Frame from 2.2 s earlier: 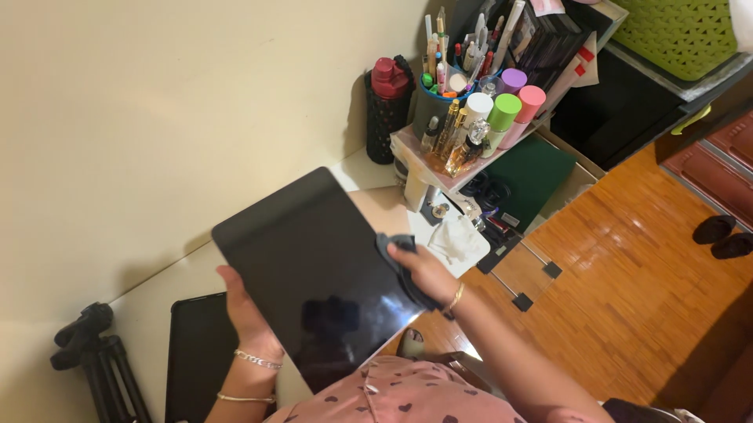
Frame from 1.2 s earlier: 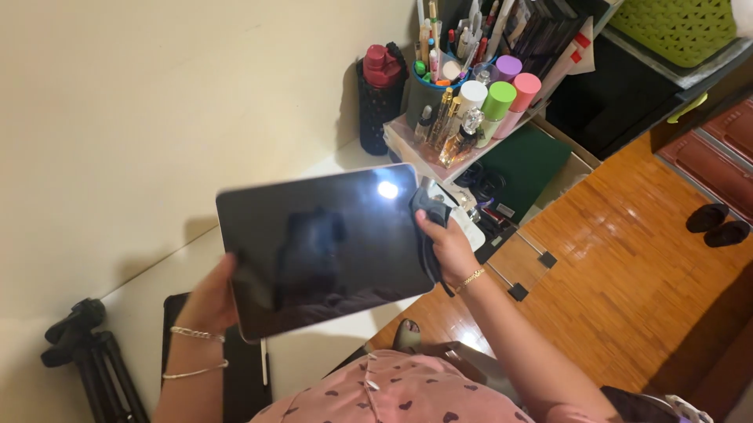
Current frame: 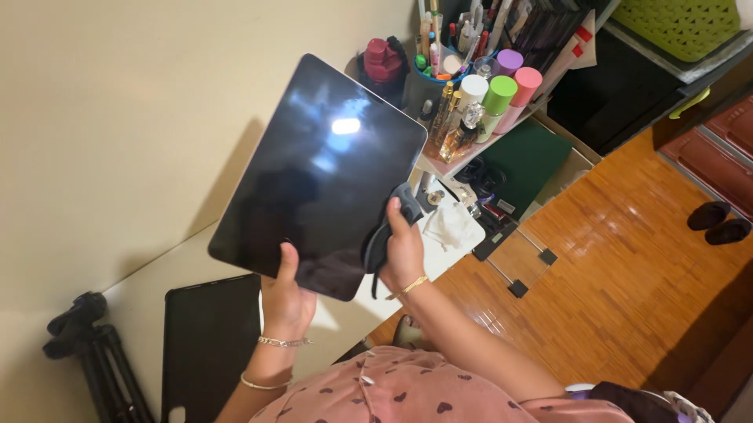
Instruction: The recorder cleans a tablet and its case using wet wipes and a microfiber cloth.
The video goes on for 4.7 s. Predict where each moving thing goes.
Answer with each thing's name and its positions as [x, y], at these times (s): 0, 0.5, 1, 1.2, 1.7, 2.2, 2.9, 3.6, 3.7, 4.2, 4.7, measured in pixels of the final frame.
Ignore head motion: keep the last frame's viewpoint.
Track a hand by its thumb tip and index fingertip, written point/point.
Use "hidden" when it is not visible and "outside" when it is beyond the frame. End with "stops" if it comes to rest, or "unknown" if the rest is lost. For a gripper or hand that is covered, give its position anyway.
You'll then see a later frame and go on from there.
tablet with black screen: [320, 179] [319, 231] [265, 187] [268, 201] [310, 220] [302, 222] [294, 225] [294, 253] [276, 243] [320, 255] [259, 237]
gray microfiber cloth: [389, 227] [399, 216] [361, 229] [378, 214] [319, 249] [299, 242] [267, 206] [250, 163] [265, 182] [286, 161] [312, 306]
left hand: [284, 247]/[283, 223] [276, 224]/[291, 211] [234, 217]/[260, 204] [240, 225]/[257, 213] [251, 240]/[295, 230] [232, 255]/[275, 232] [222, 261]/[266, 231] [214, 276]/[265, 243] [197, 277]/[246, 242] [239, 274]/[280, 283] [189, 281]/[232, 259]
right hand: [400, 197]/[387, 191] [386, 192]/[379, 196] [342, 262]/[338, 216] [356, 265]/[326, 227] [320, 274]/[298, 226] [304, 292]/[267, 259] [278, 261]/[232, 225] [257, 220]/[199, 184] [278, 234]/[224, 199] [305, 223]/[252, 192] [348, 319]/[297, 293]

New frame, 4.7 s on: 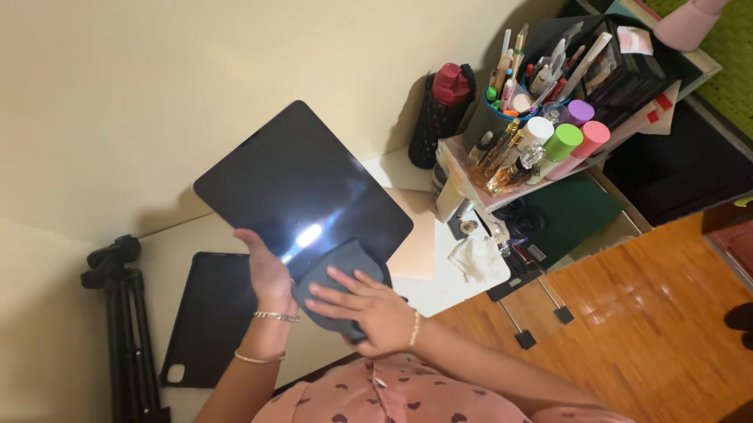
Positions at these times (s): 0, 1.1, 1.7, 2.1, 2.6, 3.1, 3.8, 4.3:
tablet with black screen: [306, 209] [355, 250] [352, 253] [344, 236] [297, 207] [290, 191] [318, 212] [313, 172]
gray microfiber cloth: [341, 288] [339, 178] [360, 174] [401, 187] [397, 239] [377, 240] [425, 195] [342, 279]
left hand: [238, 232]/[274, 223] [349, 259]/[338, 257] [350, 254]/[336, 250] [328, 247]/[321, 245] [277, 221]/[273, 215] [260, 225]/[270, 214] [252, 220]/[259, 211] [264, 210]/[262, 202]
right hand: [370, 310]/[332, 271] [341, 176]/[340, 182] [358, 176]/[346, 174] [412, 141]/[393, 158] [400, 200]/[384, 215] [377, 208]/[370, 207] [410, 175]/[404, 178] [347, 240]/[341, 238]

